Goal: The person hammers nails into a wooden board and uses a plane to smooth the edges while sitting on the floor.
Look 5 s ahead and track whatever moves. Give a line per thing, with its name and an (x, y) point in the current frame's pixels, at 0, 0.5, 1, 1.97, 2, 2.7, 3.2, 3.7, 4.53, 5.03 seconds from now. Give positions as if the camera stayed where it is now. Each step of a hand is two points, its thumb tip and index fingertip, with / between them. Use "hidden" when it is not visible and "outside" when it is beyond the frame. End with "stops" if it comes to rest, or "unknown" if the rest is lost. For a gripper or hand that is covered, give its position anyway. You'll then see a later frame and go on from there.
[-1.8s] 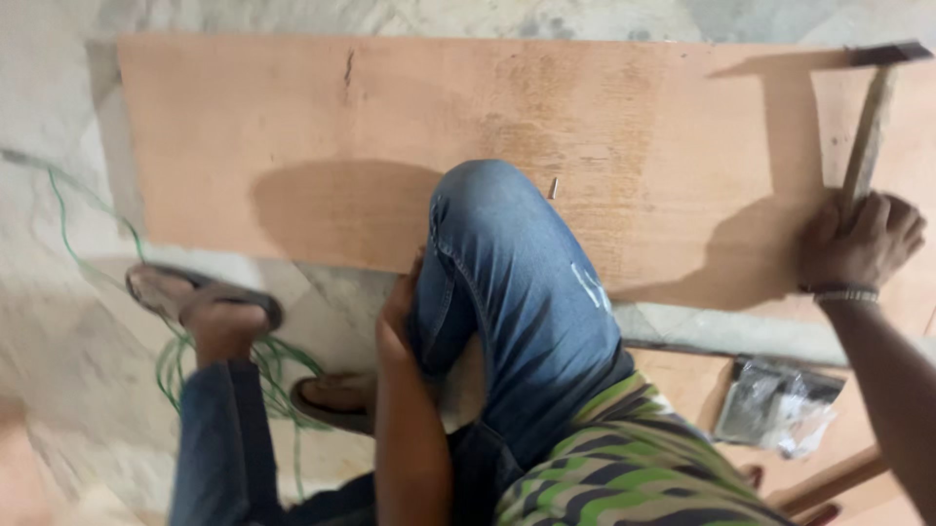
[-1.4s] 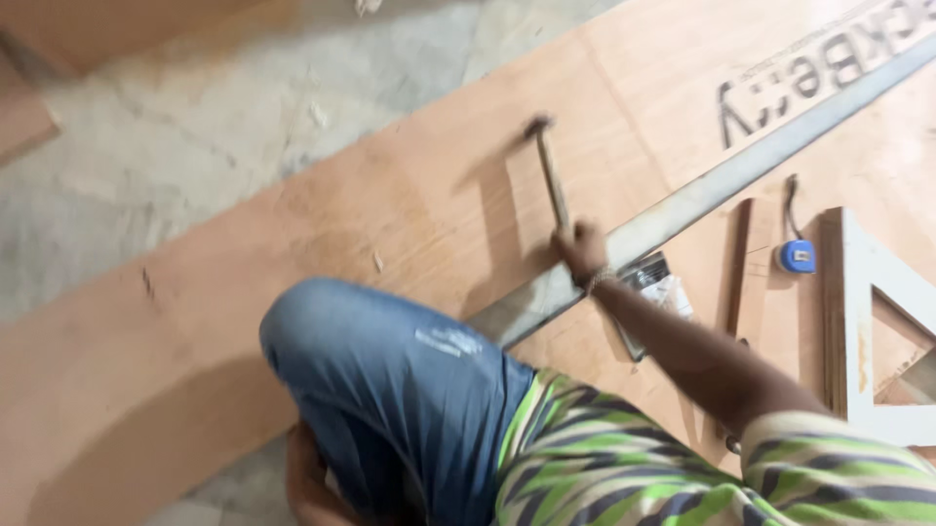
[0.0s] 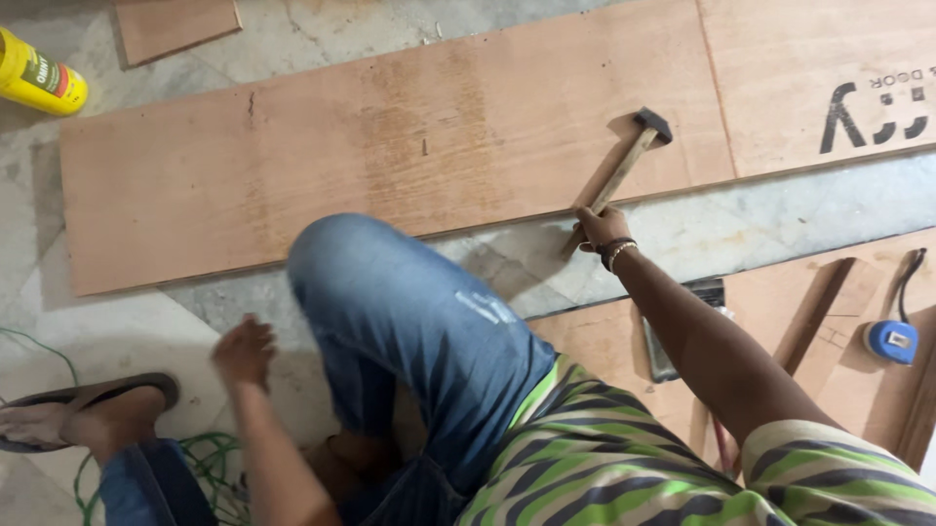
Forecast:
bunch of nails: hidden hidden hidden hidden hidden (706, 331) (442, 92) (308, 212) (286, 208) (286, 208)
left hand: (246, 316)/(259, 320) (153, 227)/(165, 239) (272, 200)/(262, 199) (344, 238)/(339, 236) (340, 239)/(335, 238) (359, 253)/(351, 259) (358, 234)/(353, 232) (332, 190)/(350, 191) (313, 216)/(311, 208) (320, 244)/(320, 243)
right hand: (580, 208)/(580, 222) (716, 232)/(724, 220) (713, 246)/(711, 242) unknown

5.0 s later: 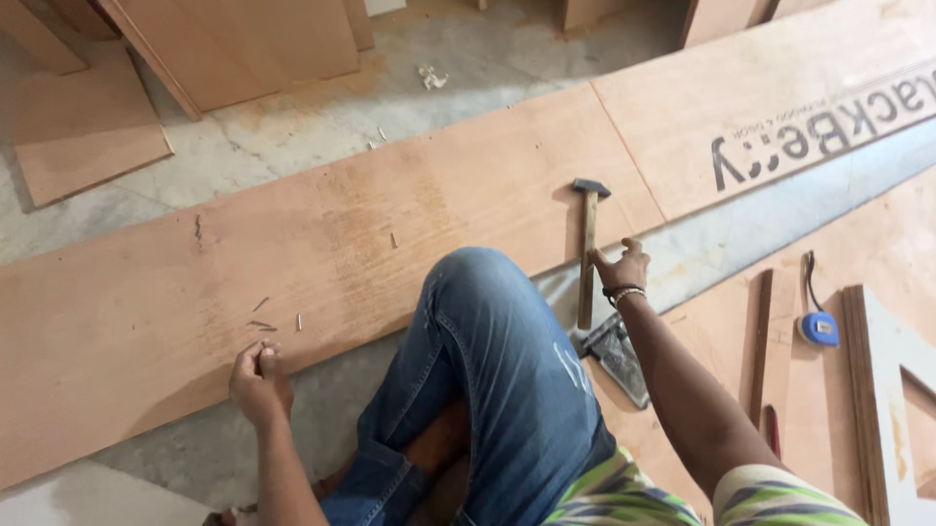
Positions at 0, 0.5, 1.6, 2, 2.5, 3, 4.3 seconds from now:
wooden-handled hammer: (588, 245) (542, 194) (91, 472) (47, 501) (48, 497) outside outside
steel nail: hidden hidden hidden hidden (32, 441) (39, 435) (55, 453)
left hand: (268, 349)/(266, 347) (202, 362)/(200, 355) (104, 367)/(103, 364) (116, 361)/(119, 357) (138, 357)/(136, 352) (150, 351)/(140, 355) (152, 362)/(153, 361)
right hand: (591, 248)/(625, 240) (558, 209)/(570, 212) (346, 356)/(335, 351) (321, 367)/(310, 361) (320, 362)/(308, 357) (272, 374)/(260, 365) (217, 347)/(209, 342)

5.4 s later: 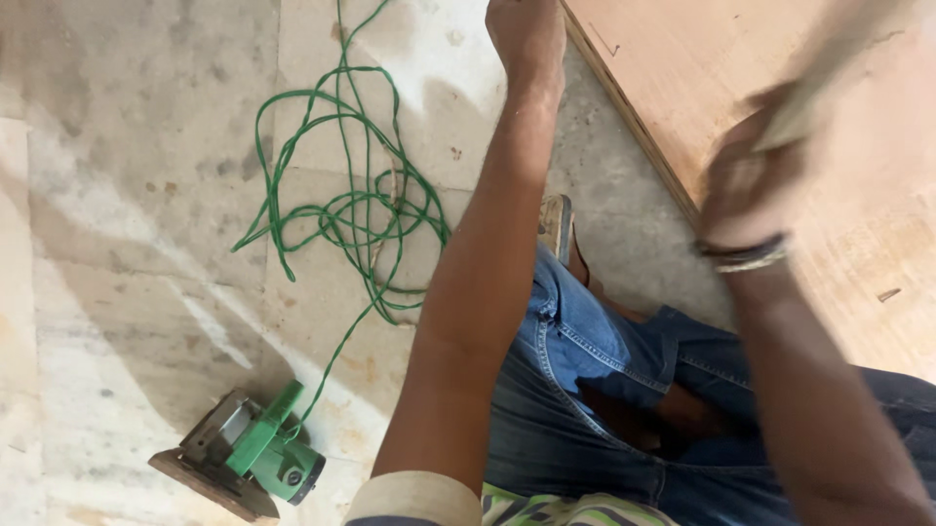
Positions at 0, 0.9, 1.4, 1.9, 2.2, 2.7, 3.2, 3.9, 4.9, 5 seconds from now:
wooden-handled hammer: (812, 88) (778, 55) (655, 144) (659, 112) (677, 110) (708, 105) (695, 110) outside (841, 144) (820, 146)
right hand: (748, 132)/(755, 103) (750, 137)/(742, 134) (667, 193)/(654, 200) (666, 194)/(672, 192) (896, 150)/(871, 142) (706, 188)/(704, 196) (680, 190)/(702, 193) outside (814, 145)/(842, 146) (798, 146)/(804, 167)

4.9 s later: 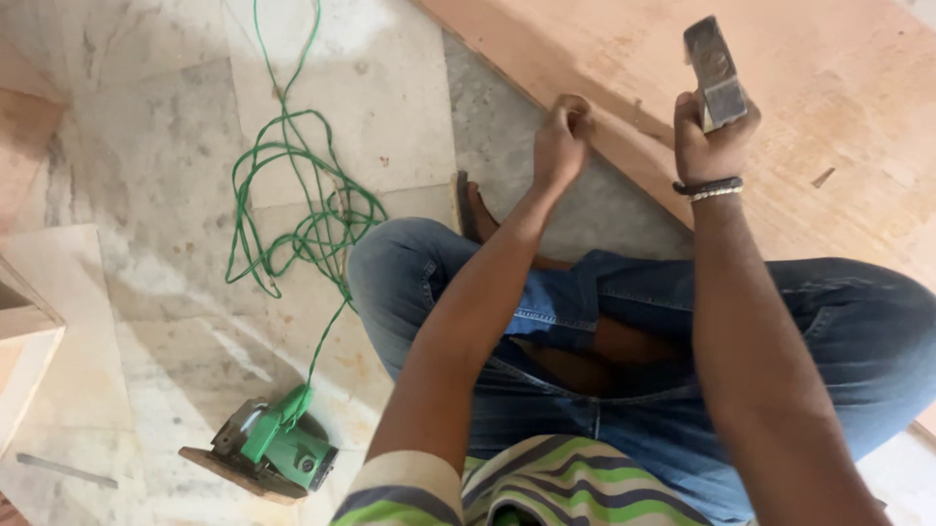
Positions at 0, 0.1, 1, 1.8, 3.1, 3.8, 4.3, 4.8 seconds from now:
wooden-handled hammer: (717, 91) (698, 97) (679, 165) (652, 181) (802, 161) (652, 181) (635, 178) (733, 163)
left hand: (591, 112)/(587, 105) (580, 116)/(581, 109) (617, 121)/(611, 115) (616, 124)/(606, 123) (546, 83)/(561, 115) (550, 82)/(561, 109) (557, 93)/(554, 99) (556, 86)/(568, 107)
right hand: (691, 98)/(720, 92) (678, 103)/(692, 120) (658, 201)/(657, 191) (645, 224)/(649, 212) (710, 193)/(710, 178) (677, 196)/(648, 206) (650, 192)/(647, 188) (695, 215)/(692, 211)

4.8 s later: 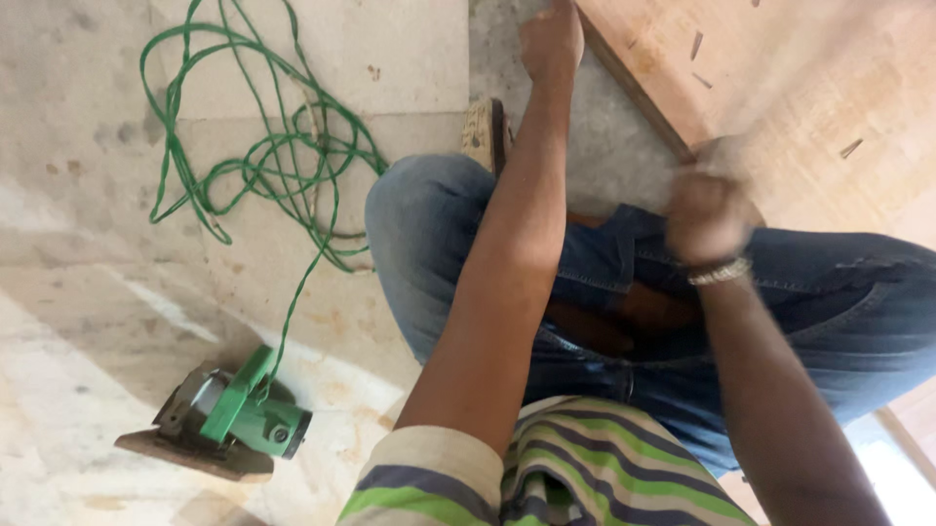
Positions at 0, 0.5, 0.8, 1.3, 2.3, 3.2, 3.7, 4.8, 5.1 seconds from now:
wooden-handled hammer: (746, 110) (853, 134) (868, 77) (765, 80) (697, 103) (845, 154) (820, 96) (747, 133) (760, 162)
steel nail: (702, 80) (702, 80) (702, 80) (702, 80) (702, 80) (702, 80) (702, 80) (644, 97) (681, 96)
left hand: outside/(564, 24) outside/(557, 19) outside/(556, 12) outside/(567, 22) outside/(555, 21) outside/(558, 26) (616, 41)/(568, 58) (625, 96)/(625, 93) (668, 92)/(661, 84)
right hand: (697, 164)/(693, 159) (736, 154)/(730, 145) (755, 166)/(745, 156) (755, 169)/(742, 158) (667, 175)/(659, 169) (771, 146)/(769, 125) (764, 181)/(759, 161) (718, 182)/(705, 162) (731, 210)/(717, 190)

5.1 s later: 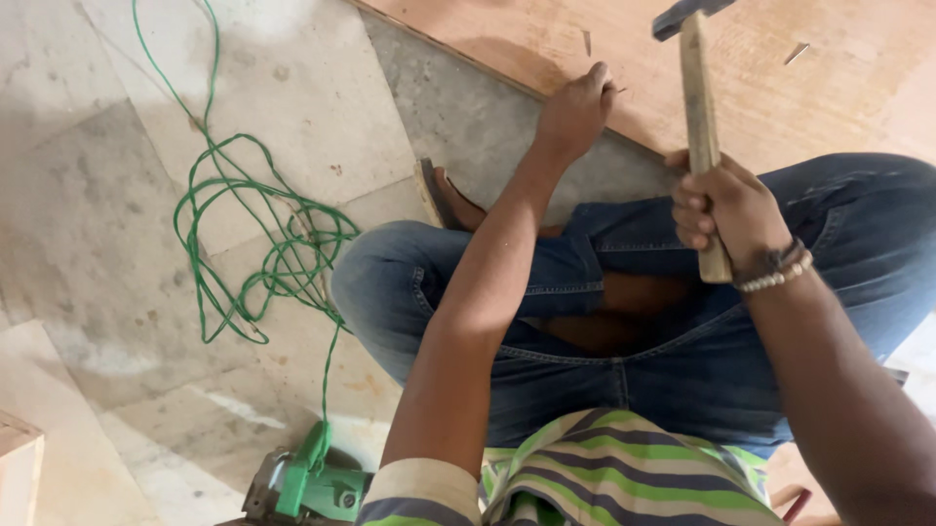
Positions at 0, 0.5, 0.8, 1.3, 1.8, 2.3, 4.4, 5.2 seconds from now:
wooden-handled hammer: (701, 129) (716, 178) (688, 185) (682, 178) (677, 184) (665, 200) (802, 156) (704, 184)
steel nail: (619, 91) (658, 110) (643, 107) hidden hidden hidden hidden (639, 118)
left hand: (614, 88)/(607, 83) (654, 113)/(655, 108) (634, 109)/(641, 101) (634, 113)/(635, 113) (632, 116)/(634, 114) (626, 114)/(631, 111) (656, 95)/(641, 90) (610, 75)/(586, 107)
right hand: (690, 182)/(673, 166) (688, 239)/(680, 217) (670, 240)/(660, 220) (661, 253)/(654, 224) (657, 258)/(649, 233) (655, 256)/(643, 237) (811, 151)/(786, 154) (690, 248)/(689, 231)

